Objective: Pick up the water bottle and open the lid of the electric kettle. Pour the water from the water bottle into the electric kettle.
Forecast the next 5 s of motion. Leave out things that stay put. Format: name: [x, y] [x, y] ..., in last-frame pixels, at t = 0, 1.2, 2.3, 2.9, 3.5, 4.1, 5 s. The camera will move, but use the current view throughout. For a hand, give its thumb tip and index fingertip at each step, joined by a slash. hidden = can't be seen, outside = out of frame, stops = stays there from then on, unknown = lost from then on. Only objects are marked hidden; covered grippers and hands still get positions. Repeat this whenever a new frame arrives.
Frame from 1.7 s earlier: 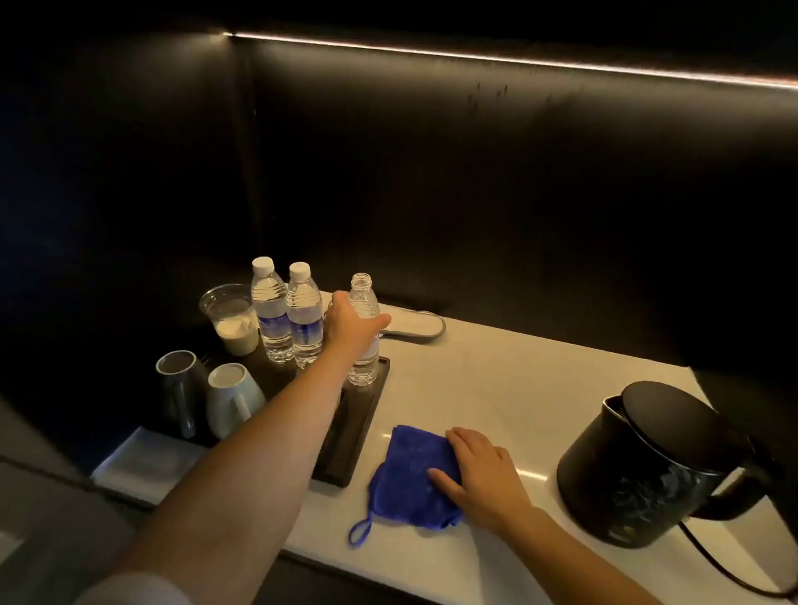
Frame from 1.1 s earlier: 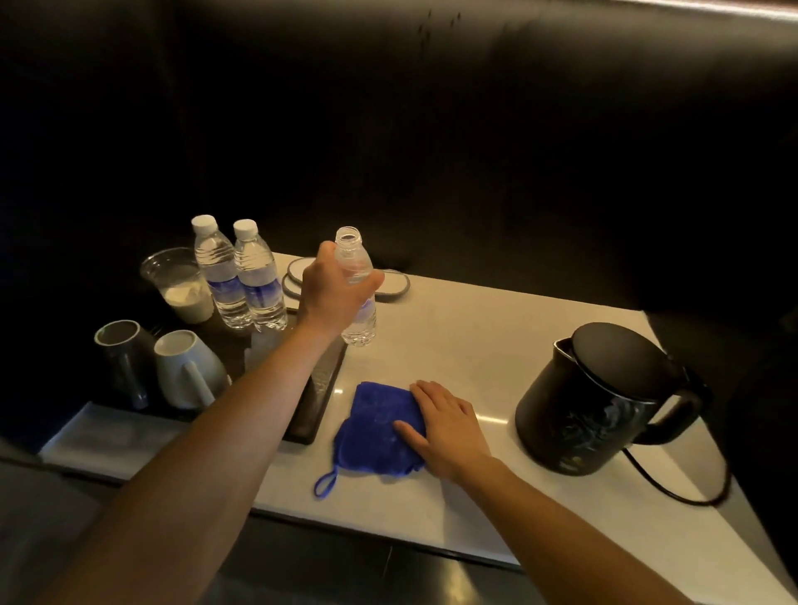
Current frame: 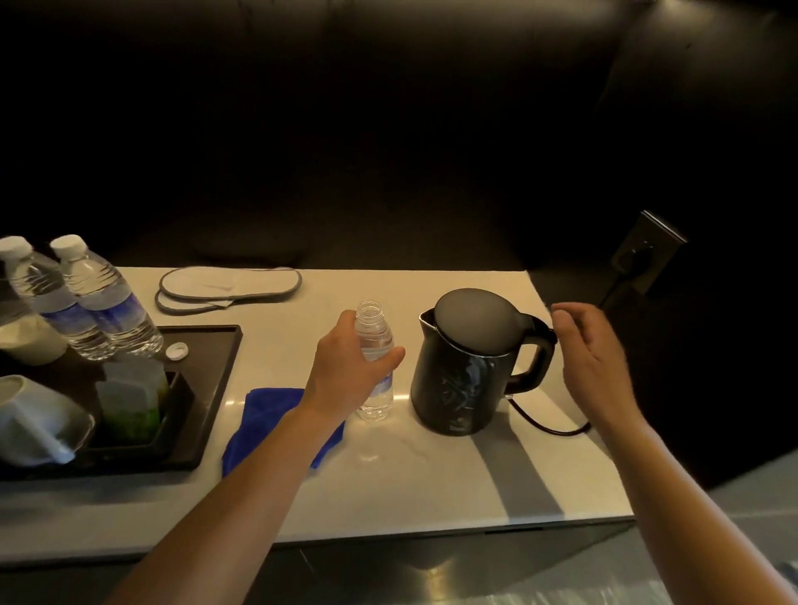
uncapped clear water bottle: [373, 362] [378, 354] [367, 345] [373, 334] [374, 325] [369, 310] [369, 306]
left hand: [399, 348]/[369, 318] [412, 350]/[371, 324] [412, 360]/[400, 299] [415, 356]/[413, 298] [415, 346]/[415, 289] [413, 338]/[417, 292] [412, 339]/[416, 292]
right hand: [554, 314]/[545, 313] [556, 324]/[529, 343] [497, 342]/[518, 275] [512, 319]/[523, 277] stops

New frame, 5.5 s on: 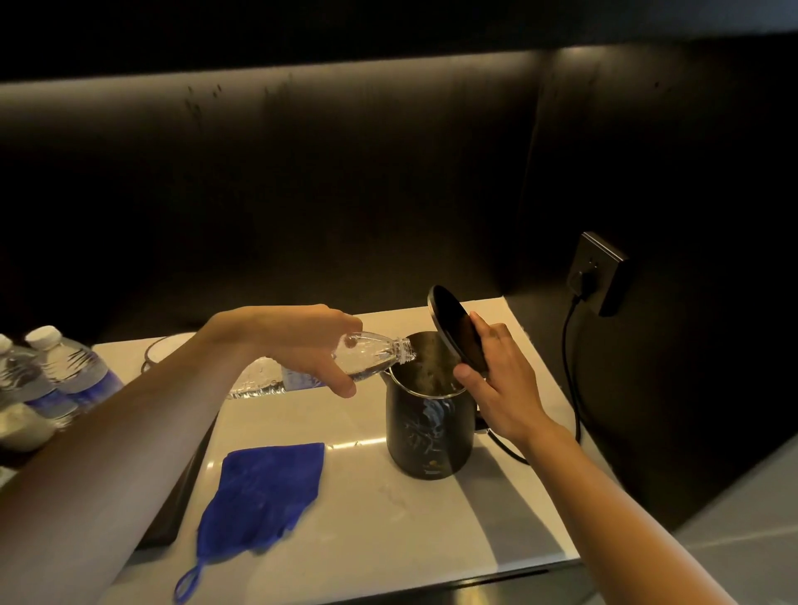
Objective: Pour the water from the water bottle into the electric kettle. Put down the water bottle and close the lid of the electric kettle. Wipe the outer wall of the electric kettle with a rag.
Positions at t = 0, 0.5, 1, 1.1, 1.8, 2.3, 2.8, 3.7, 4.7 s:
uncapped clear water bottle: [320, 364] [325, 386] [270, 366] [248, 368] [215, 379] stops
blue rag with loop: [261, 498] [261, 498] [261, 498] [261, 498] [261, 498] [261, 498] [259, 494] [348, 412] [398, 400]
left hand: [359, 391]/[366, 342] [375, 400]/[370, 359] [302, 355]/[275, 330] [280, 351]/[249, 333] [244, 361]/[204, 348] [272, 460]/[256, 441] [298, 482]/[278, 446] [332, 399]/[360, 399] [395, 394]/[388, 370]
right hand: [453, 359]/[471, 311] [451, 362]/[470, 310] [444, 368]/[464, 313] [445, 373]/[463, 314] [454, 360]/[458, 316] [417, 340]/[415, 301] [398, 368]/[403, 326] [446, 363]/[454, 333] [449, 361]/[453, 333]

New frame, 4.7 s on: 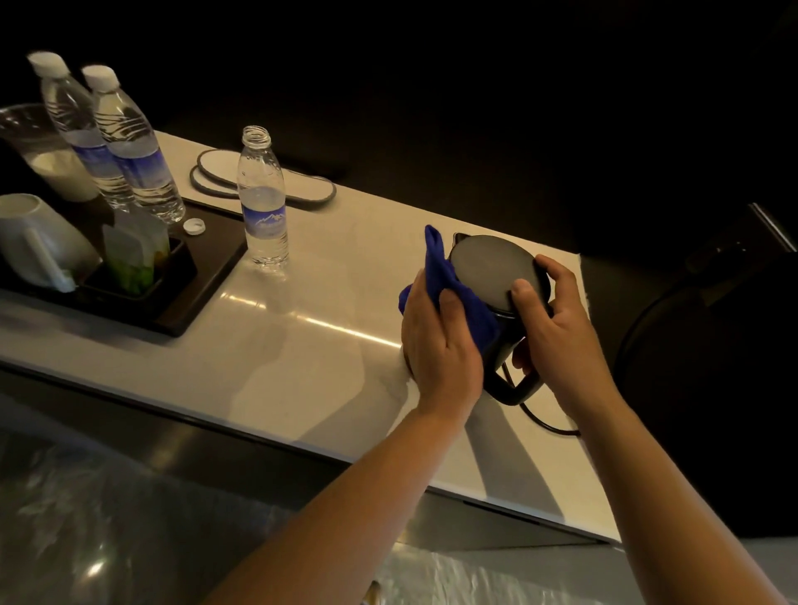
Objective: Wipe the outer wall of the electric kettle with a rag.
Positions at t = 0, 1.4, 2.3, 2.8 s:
blue rag with loop: [450, 296] [422, 296] [302, 284] [280, 323]
left hand: [446, 289]/[447, 263] [419, 281]/[440, 305] [300, 274]/[310, 289] [320, 335]/[309, 294]
right hand: [518, 282]/[535, 255] [519, 278]/[517, 240] [519, 284]/[536, 253] [519, 284]/[536, 253]

